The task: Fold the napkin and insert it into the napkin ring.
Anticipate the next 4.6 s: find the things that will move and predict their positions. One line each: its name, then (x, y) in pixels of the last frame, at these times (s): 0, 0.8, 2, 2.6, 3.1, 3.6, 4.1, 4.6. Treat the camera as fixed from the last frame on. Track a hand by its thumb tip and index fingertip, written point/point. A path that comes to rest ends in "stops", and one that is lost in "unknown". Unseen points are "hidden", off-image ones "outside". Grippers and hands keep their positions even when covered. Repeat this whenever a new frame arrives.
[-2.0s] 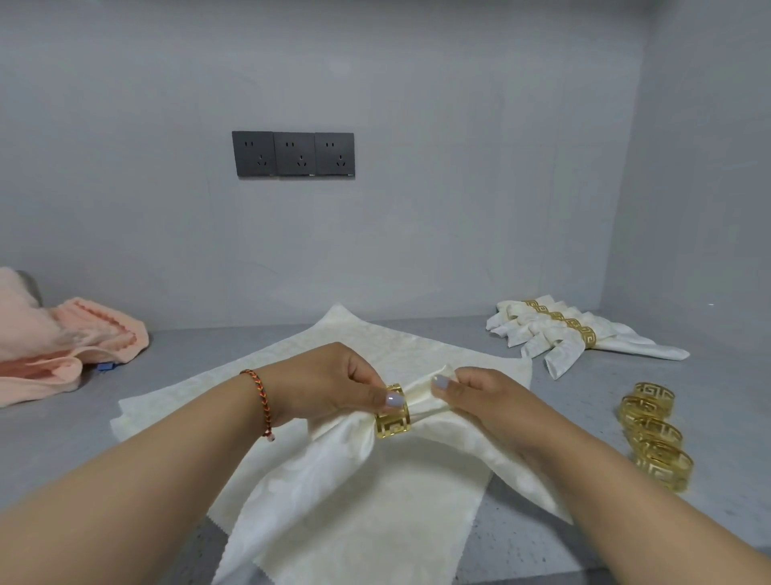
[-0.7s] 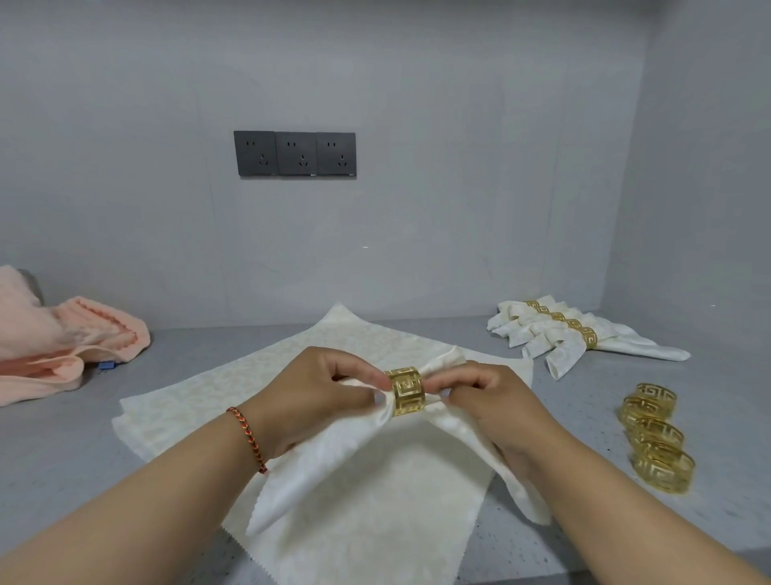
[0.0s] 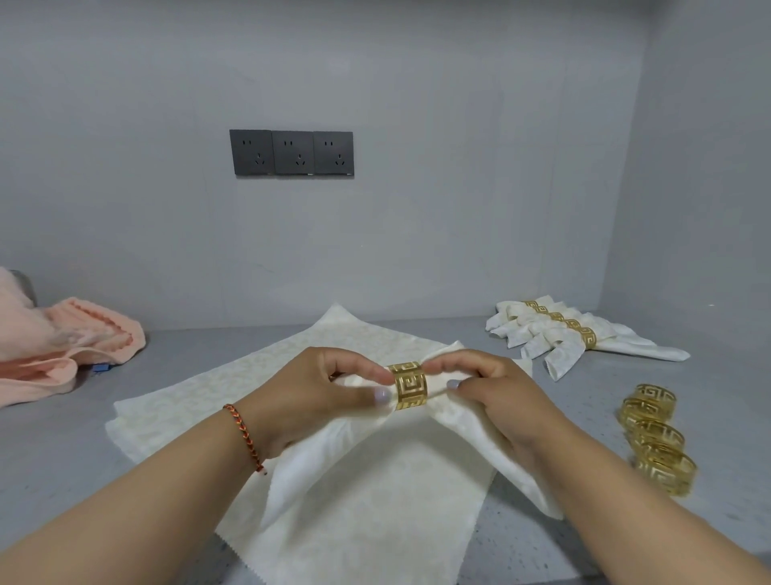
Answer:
white cloth napkin: (392, 402) (413, 360) (478, 312) stops
gold napkin ring: (408, 385) (430, 357) (469, 311) stops
white cloth napkin: (379, 452) (379, 452) (379, 452) (379, 452) (379, 452) (379, 452) (379, 452) (327, 451)
left hand: (395, 406)/(393, 388) (383, 369)/(372, 350) (443, 317)/(444, 314) (405, 319)/(403, 305) (352, 400)/(347, 369) (377, 542)/(367, 534) (377, 558)/(373, 528) (368, 508)/(360, 516)
right hand: (453, 395)/(423, 376) (467, 356)/(447, 336) (493, 308)/(490, 309) (485, 291)/(471, 293) (377, 400)/(371, 407) (392, 542)/(384, 514) outside/(403, 579) (381, 483)/(389, 481)

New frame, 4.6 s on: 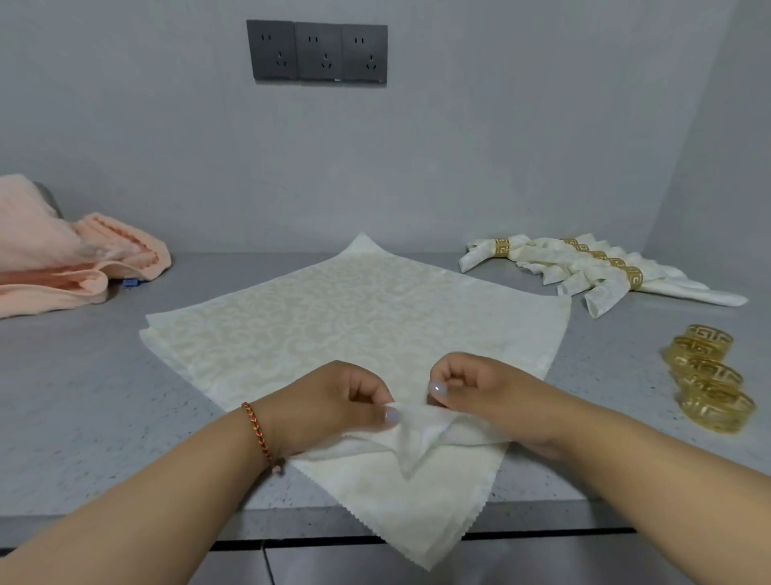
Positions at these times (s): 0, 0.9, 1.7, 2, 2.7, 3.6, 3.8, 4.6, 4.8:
white cloth napkin: (379, 350) (387, 347) (390, 328) (392, 333) (399, 331) stops
left hand: (406, 420)/(396, 428) (376, 426)/(309, 441) (366, 282)/(356, 286) (368, 276)/(357, 278) (379, 271)/(365, 275) (391, 274)/(383, 267) (390, 276)/(379, 273) (378, 272)/(377, 280) (386, 284)/(373, 279)
right hand: (419, 399)/(426, 398) (438, 393)/(491, 423) (420, 277)/(433, 281) (414, 269)/(424, 274) (408, 269)/(417, 267) (408, 267)/(403, 273) (403, 280)/(403, 271) (412, 279)/(421, 280) (408, 284)/(411, 280)

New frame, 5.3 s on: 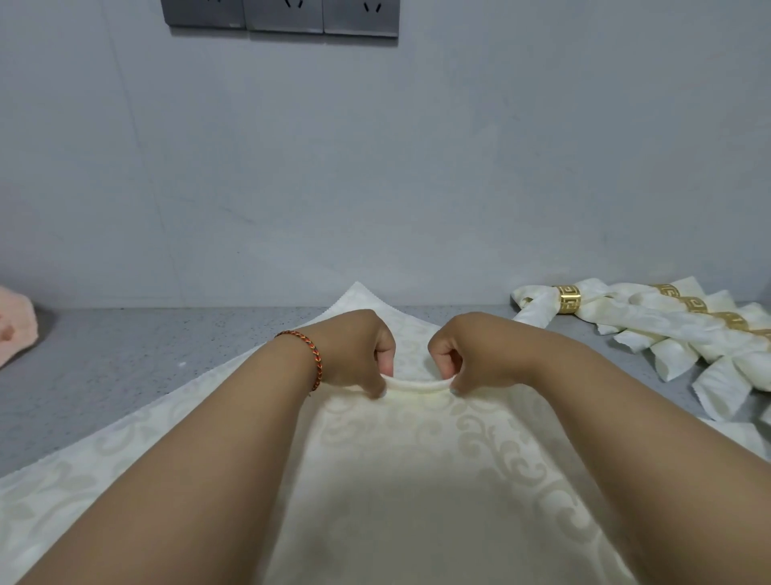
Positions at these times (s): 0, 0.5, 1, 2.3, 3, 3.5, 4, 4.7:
white cloth napkin: (422, 476) (422, 487) (422, 495) (428, 522) (434, 523) (435, 553) (432, 550) outside
left hand: (380, 390)/(379, 380) (393, 405)/(382, 396) (392, 407)/(375, 390) (377, 424)/(380, 415) (384, 453)/(373, 412) (340, 457)/(376, 464) (379, 495)/(370, 468) (339, 517)/(372, 507)
right hand: (460, 384)/(458, 380) (440, 404)/(451, 391) (447, 408)/(451, 389) (495, 418)/(489, 427) (480, 458)/(468, 417) (509, 472)/(509, 480) (480, 491)/(484, 459) (536, 529)/(553, 567)

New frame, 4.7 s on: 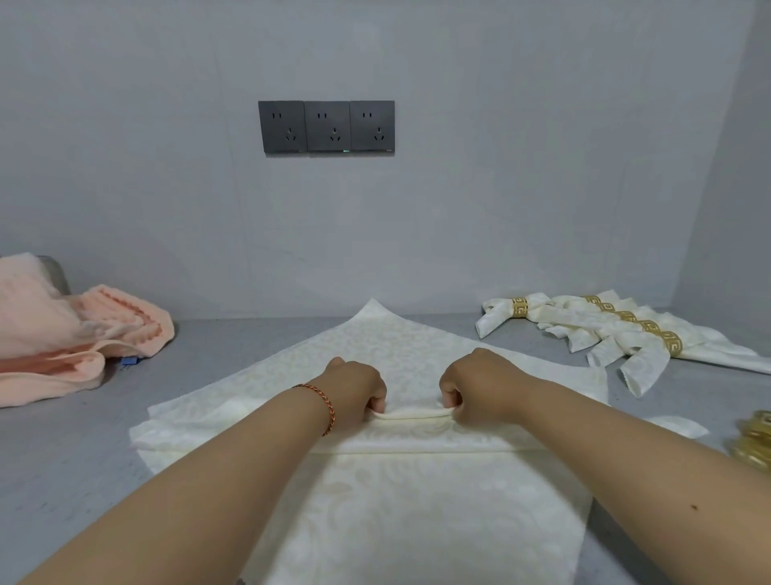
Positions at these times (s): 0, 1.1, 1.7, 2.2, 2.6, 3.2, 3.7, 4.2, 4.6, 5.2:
white cloth napkin: (412, 429) (412, 436) (408, 445) (407, 446) (377, 448) (364, 442) (364, 441) (352, 441) (358, 453) (399, 429)
left hand: (365, 399)/(382, 402) (374, 420)/(368, 421) (354, 429)/(368, 431) (386, 484)/(400, 426) (352, 431)/(354, 444) (320, 449)/(310, 435) (301, 456)/(300, 438) (259, 424)/(291, 447) (324, 443)/(324, 430) (388, 412)/(380, 422)
right hand: (461, 402)/(462, 407) (456, 415)/(449, 420) (473, 428)/(464, 432) (431, 469)/(428, 457) (397, 467)/(397, 462) (336, 491)/(326, 438) (340, 497)/(323, 437) (337, 487)/(327, 437) (339, 425)/(355, 437) (404, 412)/(413, 434)

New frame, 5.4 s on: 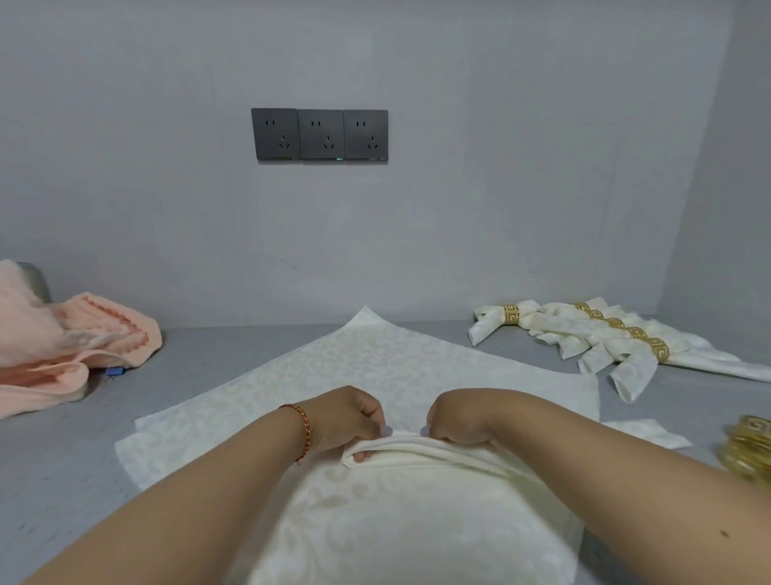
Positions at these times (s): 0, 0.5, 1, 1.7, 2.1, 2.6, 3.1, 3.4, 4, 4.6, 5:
white cloth napkin: (407, 446) (413, 451) (423, 461) (448, 459) (448, 460) (454, 459) (437, 460) (432, 456) (427, 462) (430, 436) (446, 432)
left hand: (383, 433)/(381, 441) (400, 420)/(387, 431) (386, 470)/(413, 418) (395, 477)/(431, 429) (389, 479)/(426, 432) (375, 473)/(417, 438) (399, 435)/(421, 450) (413, 432)/(376, 441) (419, 459)/(406, 430) (425, 431)/(424, 413) (437, 413)/(450, 412)
right hand: (423, 425)/(441, 435) (414, 442)/(433, 454) (425, 449)/(444, 451) (471, 446)/(503, 439) (496, 429)/(484, 436) (514, 446)/(486, 444) (458, 440)/(461, 441) (446, 437)/(465, 438) (432, 446)/(448, 437) (436, 419)/(444, 419) (461, 407)/(465, 408)

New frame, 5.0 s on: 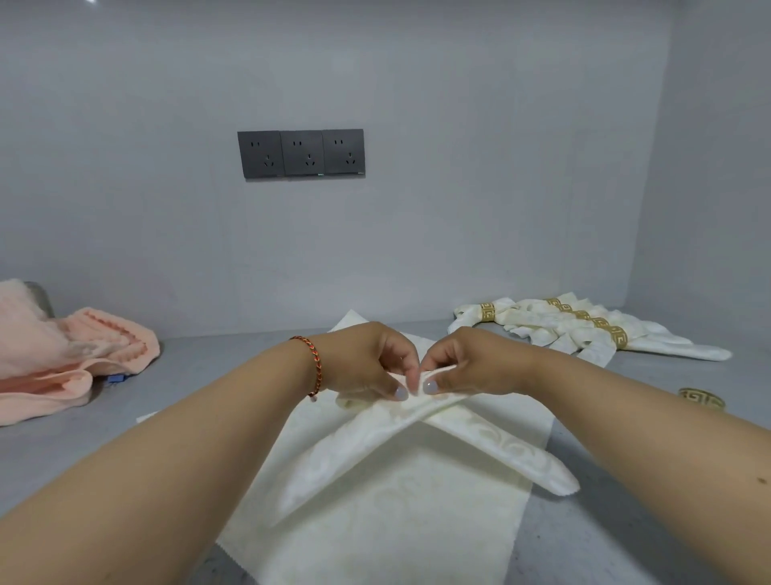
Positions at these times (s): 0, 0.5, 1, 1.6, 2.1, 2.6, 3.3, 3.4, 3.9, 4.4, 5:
white cloth napkin: (410, 408) (477, 415) (481, 425) (438, 416) (357, 345) (354, 361) (370, 391) (377, 395) (384, 400) (390, 428) (390, 411)
gold napkin ring: (684, 414) (684, 414) (680, 433) (584, 372) (512, 325) (484, 357) (465, 388) (451, 395) (432, 395) (426, 413) (415, 396)
left hand: (401, 392)/(410, 389) (442, 397)/(478, 410) (476, 433)/(494, 418) (432, 422)/(448, 407) (349, 367)/(357, 350) (340, 383)/(346, 367) (356, 410)/(363, 395) (362, 411)/(371, 394) (365, 422)/(388, 383) (361, 442)/(397, 414) (369, 424)/(373, 398)
right hand: (422, 386)/(427, 388) (586, 372)/(600, 388) (652, 409)/(664, 407) (662, 411)/(658, 408) (507, 315)/(516, 308) (481, 380)/(477, 346) (469, 406)/(462, 371) (453, 413)/(450, 377) (432, 412)/(441, 386) (432, 428)/(425, 391) (415, 384)/(418, 388)

